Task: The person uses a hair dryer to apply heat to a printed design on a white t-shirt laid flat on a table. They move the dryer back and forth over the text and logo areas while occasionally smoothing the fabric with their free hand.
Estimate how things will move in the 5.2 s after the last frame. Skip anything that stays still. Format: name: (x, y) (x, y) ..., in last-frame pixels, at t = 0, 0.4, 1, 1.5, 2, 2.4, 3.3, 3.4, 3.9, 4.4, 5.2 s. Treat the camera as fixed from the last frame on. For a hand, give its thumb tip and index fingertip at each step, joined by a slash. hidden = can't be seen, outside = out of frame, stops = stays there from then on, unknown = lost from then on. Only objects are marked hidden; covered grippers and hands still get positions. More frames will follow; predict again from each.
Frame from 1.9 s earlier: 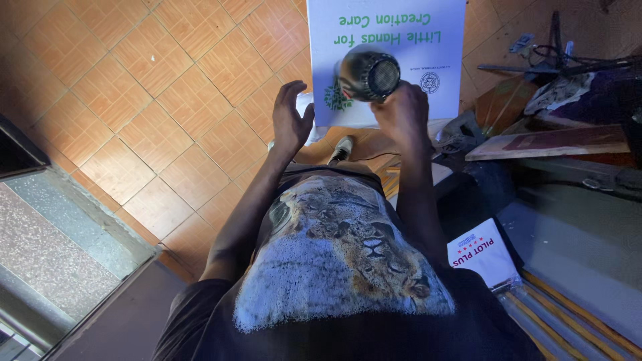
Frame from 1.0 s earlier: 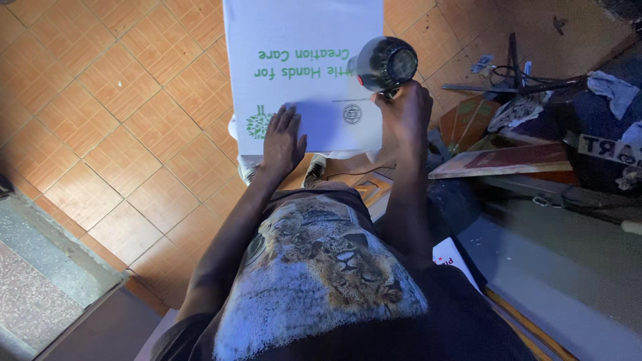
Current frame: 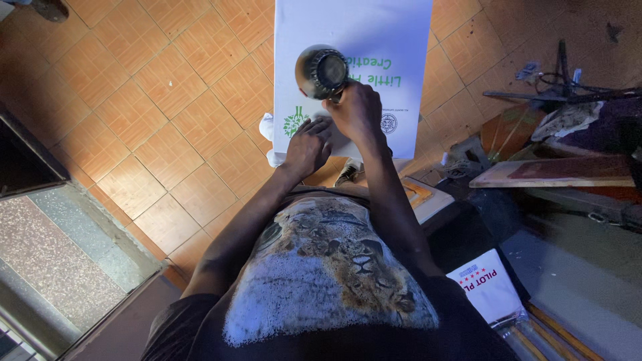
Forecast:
black hair dryer: (322, 74) (404, 54) (380, 49) (310, 50) (399, 65) (396, 78) (255, 89) (249, 77) (334, 52) (383, 72) (277, 63)
left hand: (333, 145)/(333, 131) (334, 134)/(330, 123) (335, 137)/(329, 127) (316, 135)/(297, 108) (349, 126)/(343, 110) (403, 107)/(397, 114) (277, 115)/(272, 127) (272, 104)/(267, 114) (339, 87)/(332, 87) (374, 107)/(368, 105) (291, 98)/(290, 93)
right hand: (328, 97)/(338, 101) (394, 87)/(403, 83) (374, 83)/(381, 78) (316, 85)/(324, 77) (391, 100)/(401, 93) (396, 110)/(396, 112) (303, 95)/(328, 55) (307, 93)/(334, 52) (352, 83)/(391, 49) (371, 90)/(414, 59) (367, 85)/(377, 73)

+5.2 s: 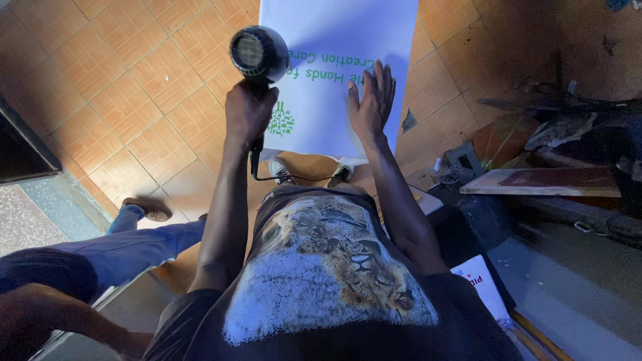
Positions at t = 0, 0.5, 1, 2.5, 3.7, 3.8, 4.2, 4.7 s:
black hair dryer: (259, 57) (373, 77) (429, 93) (306, 107) (299, 62) (303, 51) (372, 41) (389, 60)
left hand: (272, 92)/(272, 87) (362, 130)/(357, 105) (323, 122)/(312, 94) (264, 122)/(260, 113) (319, 136)/(320, 123) (318, 136)/(319, 120) (311, 134)/(311, 121) (316, 135)/(313, 124)
right hand: (351, 83)/(361, 72) (348, 102)/(353, 97) (398, 122)/(405, 118) (306, 134)/(316, 134) (298, 96)/(308, 89) (302, 83)/(311, 77) (359, 73)/(372, 67) (376, 93)/(385, 86)

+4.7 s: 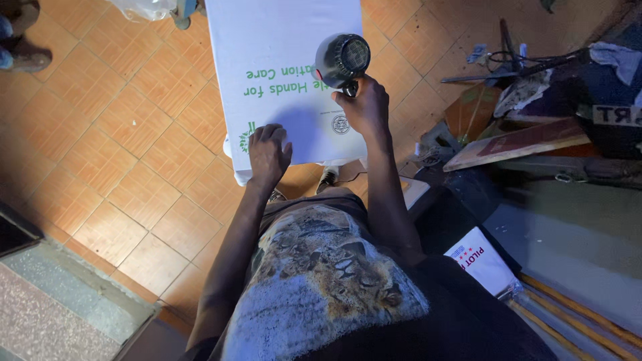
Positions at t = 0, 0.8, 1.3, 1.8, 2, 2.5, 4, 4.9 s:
black hair dryer: (342, 62) (320, 70) (343, 85) (250, 121) (254, 133) (252, 136) (262, 126) (289, 89)
left hand: (290, 146)/(285, 136) (286, 144)/(281, 135) (267, 139)/(262, 132) (219, 148)/(208, 135) (212, 148)/(204, 137) (210, 153)/(209, 145) (215, 143)/(215, 138) (218, 149)/(204, 134)
right hand: (338, 95)/(344, 87) (318, 102)/(329, 94) (338, 116)/(347, 112) (261, 145)/(271, 142) (266, 154)/(278, 151) (256, 160)/(269, 158) (262, 151)/(273, 145) (285, 117)/(291, 112)

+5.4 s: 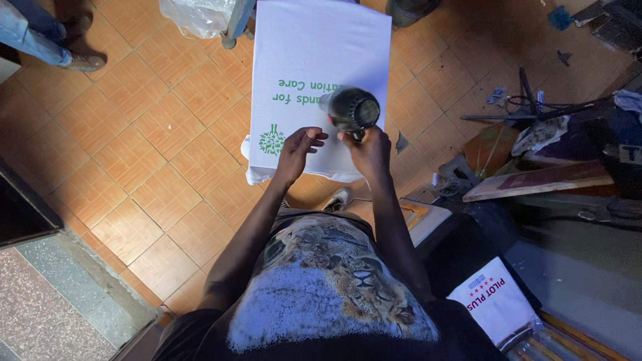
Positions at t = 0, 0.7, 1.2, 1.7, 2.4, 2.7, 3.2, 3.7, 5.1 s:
black hair dryer: (352, 110) (326, 118) (351, 129) (360, 107) (363, 117) (369, 112) (379, 108) (363, 112) (307, 144)
left hand: (313, 128)/(322, 131) (277, 111)/(311, 125) (323, 113)/(330, 125) (284, 134)/(272, 120) (283, 147)/(273, 127) (285, 145)/(275, 128) (281, 147)/(268, 131) (282, 148)/(268, 131) (252, 147)/(244, 137)
right hand: (345, 138)/(355, 133) (320, 141)/(332, 147) (339, 148)/(345, 146) (356, 127)/(365, 125) (352, 136)/(353, 132) (354, 132)/(360, 128) (368, 130)/(378, 126) (355, 134)/(361, 131) (308, 165)/(321, 161)

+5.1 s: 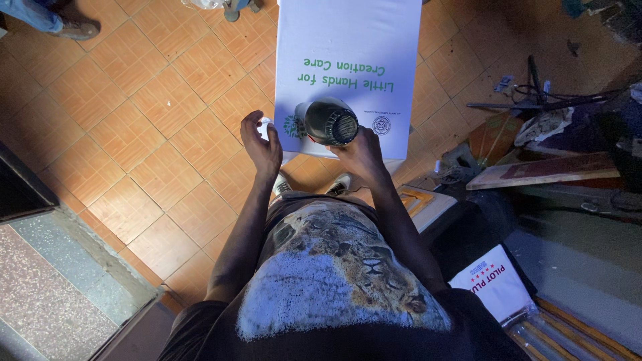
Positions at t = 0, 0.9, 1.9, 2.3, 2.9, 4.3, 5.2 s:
black hair dryer: (329, 122) (351, 113) (342, 116) (341, 114) (336, 114) (338, 118) (319, 133)
left hand: (270, 123)/(262, 113) (277, 133)/(272, 123) (286, 141)/(270, 122) (277, 133)/(271, 124) (274, 136)/(269, 125) (271, 122)/(267, 110) (268, 133)/(272, 129)
right hand: (329, 145)/(342, 141) (346, 136)/(356, 135) (341, 139)/(355, 138) (341, 139)/(352, 136) (336, 137)/(348, 131) (330, 143)/(340, 142) (321, 154)/(328, 153)

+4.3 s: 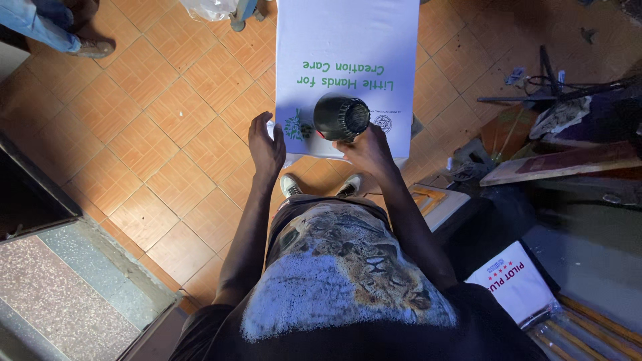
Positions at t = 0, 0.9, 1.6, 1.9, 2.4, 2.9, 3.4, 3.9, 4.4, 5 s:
black hair dryer: (341, 118) (323, 134) (389, 96) (417, 93) (354, 83) (405, 76) (378, 101) (381, 82) (400, 99) (402, 92)
left hand: (277, 126)/(272, 115) (274, 137)/(278, 132) (357, 130)/(341, 94) (337, 92)/(308, 64) (323, 148)/(322, 147) (293, 125)/(273, 114) (300, 107)/(273, 98) (292, 106)/(273, 98) (288, 108)/(278, 100) (288, 110)/(278, 102)
right hand: (334, 144)/(345, 142) (326, 154)/(333, 153) (371, 119)/(374, 114) (392, 116)/(391, 112) (339, 109)/(342, 111) (385, 102)/(392, 105) (364, 123)/(368, 128) (369, 107)/(376, 110) (384, 122)/(388, 127) (395, 116)/(400, 120)

